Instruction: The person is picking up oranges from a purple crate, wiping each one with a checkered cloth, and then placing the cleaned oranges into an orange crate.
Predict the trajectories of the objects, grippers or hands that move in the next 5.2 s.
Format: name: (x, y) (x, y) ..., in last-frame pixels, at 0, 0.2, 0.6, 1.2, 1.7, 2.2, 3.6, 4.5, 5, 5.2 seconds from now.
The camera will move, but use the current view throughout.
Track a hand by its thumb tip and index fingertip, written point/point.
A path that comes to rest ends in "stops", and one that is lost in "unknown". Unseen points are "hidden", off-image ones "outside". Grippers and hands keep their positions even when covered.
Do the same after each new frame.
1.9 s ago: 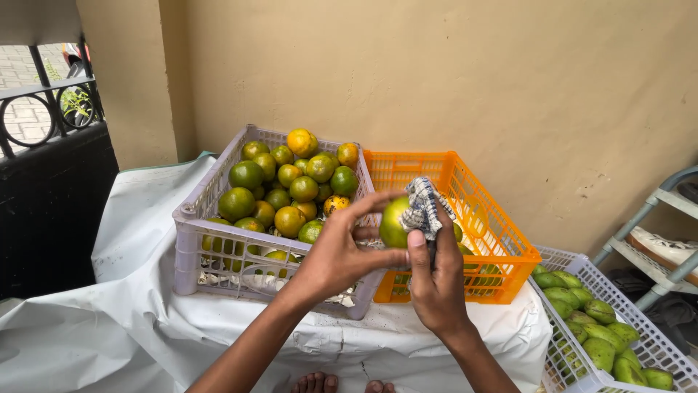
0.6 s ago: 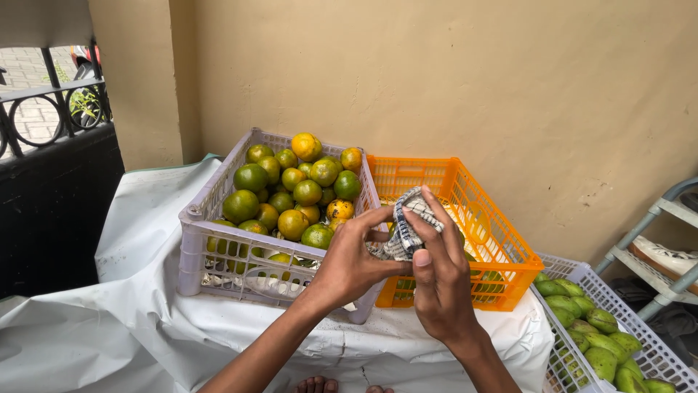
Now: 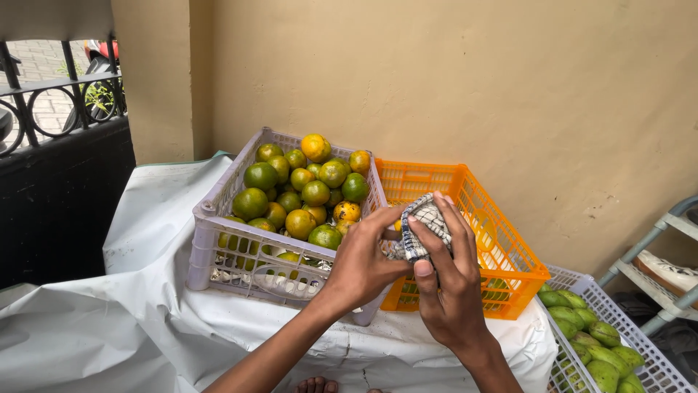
green orange: hidden (402, 203) (422, 234) (418, 240) (412, 229) (406, 218) (408, 221) (404, 216) (402, 213) (412, 239)
checkered cloth: (423, 227) (413, 225) (438, 230) (428, 234) (415, 233) (411, 231) (414, 211) (411, 231) (413, 213) (407, 231)
left hand: (413, 268)/(417, 211) (383, 245)/(394, 177) (423, 271)/(425, 205) (425, 284)/(423, 225) (408, 272)/(409, 229) (394, 257)/(401, 196) (410, 246)/(408, 211) (404, 265)/(422, 220) (411, 243)/(397, 188) (408, 267)/(415, 237)
right hand: (419, 260)/(406, 221) (402, 268)/(398, 220) (451, 250)/(435, 207) (451, 252)/(419, 215) (409, 268)/(391, 226) (395, 277)/(393, 223) (457, 261)/(439, 206) (427, 266)/(416, 224) (433, 256)/(436, 208) (428, 263)/(418, 214)

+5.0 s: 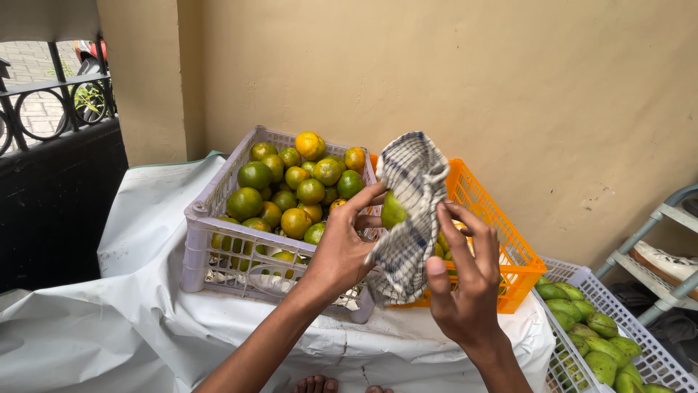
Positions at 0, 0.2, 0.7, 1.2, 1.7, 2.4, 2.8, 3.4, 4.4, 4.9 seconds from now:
green orange: (401, 213) (411, 239) (409, 237) (407, 235) (405, 233) (402, 234) (401, 234) hidden (410, 238) (412, 237)
checkered cloth: (412, 213) (407, 231) (400, 216) (393, 219) (400, 220) (399, 230) (395, 222) (391, 228) (403, 228) (402, 224)
left hand: (410, 244)/(396, 188) (407, 267)/(414, 237) (401, 255)/(399, 225) (389, 252)/(399, 224) (404, 258)/(399, 239) (403, 267)/(400, 238) (401, 253)/(396, 233) (398, 259)/(400, 237) (411, 259)/(412, 237) (410, 259)/(410, 236)
right hand: (433, 257)/(436, 207) (428, 264)/(417, 214) (405, 273)/(396, 215) (394, 278)/(389, 222) (415, 258)/(404, 212) (407, 268)/(403, 216) (414, 262)/(408, 212) (401, 270)/(402, 219) (411, 255)/(426, 217) (418, 253)/(421, 211)

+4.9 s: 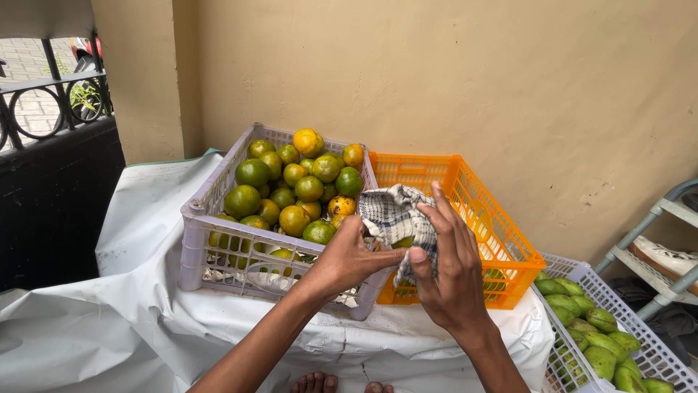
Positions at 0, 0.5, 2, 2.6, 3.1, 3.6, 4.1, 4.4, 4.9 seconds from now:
green orange: (409, 234) (408, 238) hidden (408, 240) (407, 238) (408, 236) (405, 215) (422, 228) (409, 220)
checkered cloth: (399, 221) (405, 223) (396, 222) (400, 221) (402, 221) (403, 221) (410, 215) (414, 209) (405, 209)
left hand: (407, 255)/(407, 232) (410, 258)/(412, 235) (404, 262)/(401, 231) (401, 261)/(406, 220) (410, 263)/(403, 224) (406, 260)/(404, 222) (409, 239)/(399, 204) (421, 264)/(416, 208) (411, 249)/(402, 203)
right hand: (415, 249)/(417, 207) (416, 254)/(414, 210) (398, 263)/(400, 220) (413, 256)/(412, 222) (417, 250)/(415, 215) (411, 251)/(418, 213) (440, 242)/(435, 196) (453, 243)/(448, 194) (439, 250)/(439, 195)

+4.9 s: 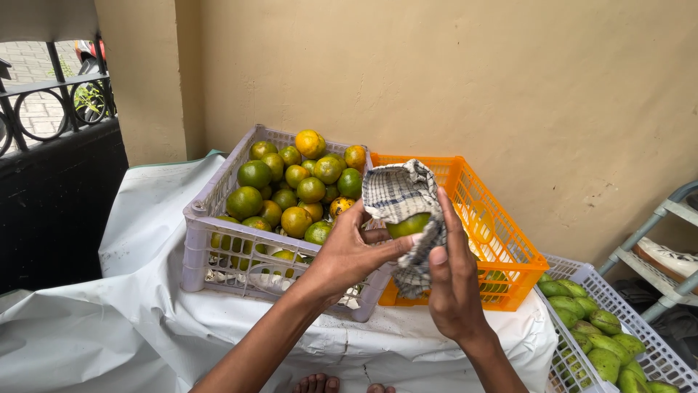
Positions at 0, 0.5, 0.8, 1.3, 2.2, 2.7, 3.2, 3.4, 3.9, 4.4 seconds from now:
green orange: (410, 221) (410, 226) (416, 230) (414, 226) (421, 245) (420, 245) (422, 240) (431, 234) (430, 244) (417, 236)
checkered cloth: (407, 210) (405, 210) (412, 216) (412, 213) (421, 223) (422, 223) (424, 220) (430, 214) (430, 224) (416, 224)
left hand: (413, 249)/(404, 204) (408, 249)/(403, 222) (413, 259)/(410, 218) (416, 256)/(409, 222) (422, 272)/(423, 222) (425, 272)/(425, 215) (423, 263)/(425, 212) (424, 254)/(423, 214) (435, 277)/(433, 228) (410, 263)/(417, 213)
right hand: (441, 251)/(440, 196) (421, 263)/(430, 202) (443, 248)/(438, 199) (447, 252)/(440, 202) (451, 258)/(432, 204) (440, 266)/(420, 213) (434, 267)/(433, 209) (479, 247)/(455, 194) (479, 256)/(449, 199) (433, 272)/(423, 208)

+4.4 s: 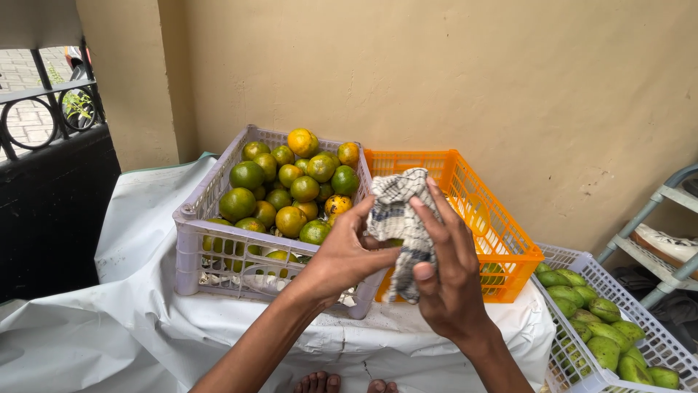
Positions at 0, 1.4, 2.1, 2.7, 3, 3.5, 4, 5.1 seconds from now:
green orange: (407, 229) (418, 232) hidden hidden (413, 243) hidden hidden hidden
checkered cloth: (404, 217) (422, 235) (405, 223) (400, 226) (416, 240) (401, 245) (399, 239) (413, 223)
left hand: (401, 256)/(406, 206) (423, 264)/(419, 208) (405, 243)/(401, 197) (404, 254)/(405, 201) (411, 268)/(415, 223) (403, 269)/(402, 229) (406, 272)/(410, 224) (410, 255)/(403, 199)
right hand: (421, 265)/(410, 201) (461, 248)/(439, 193) (429, 262)/(424, 195) (415, 271)/(409, 207) (447, 244)/(419, 199) (413, 256)/(396, 209) (401, 264)/(392, 214) (439, 256)/(429, 191)

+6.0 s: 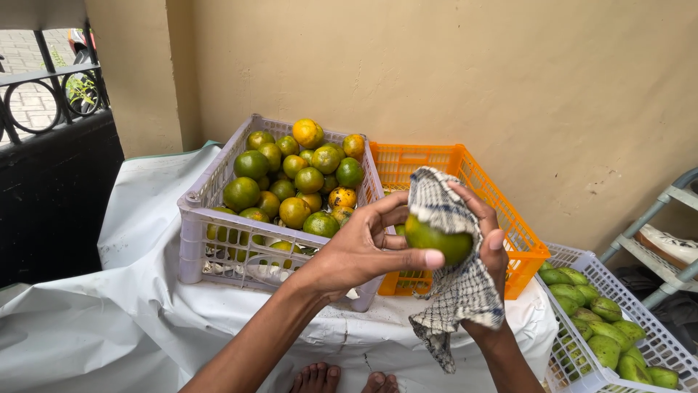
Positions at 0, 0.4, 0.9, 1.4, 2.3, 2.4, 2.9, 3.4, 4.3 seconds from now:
green orange: (438, 235) (405, 196) (437, 228) (422, 216) (422, 232) (422, 233) (422, 242) (425, 242) (426, 236)
checkered cloth: (454, 249) (418, 218) (450, 251) (441, 226) (417, 219) (417, 223) (421, 225) (422, 225) (422, 216)
left hand: (430, 267)/(437, 204) (406, 225)/(402, 178) (434, 261)/(427, 199) (428, 252)/(419, 192) (409, 243)/(404, 189) (413, 251)/(409, 194) (425, 265)/(420, 217) (424, 265)/(422, 219) (426, 264)/(424, 212)
right hand: (507, 234)/(454, 188) (442, 254)/(437, 195) (490, 242)/(454, 186) (457, 247)/(458, 209) (426, 267)/(430, 204) (427, 267)/(428, 205) (433, 263)/(426, 205) (437, 259)/(428, 205) (450, 252)/(433, 198)

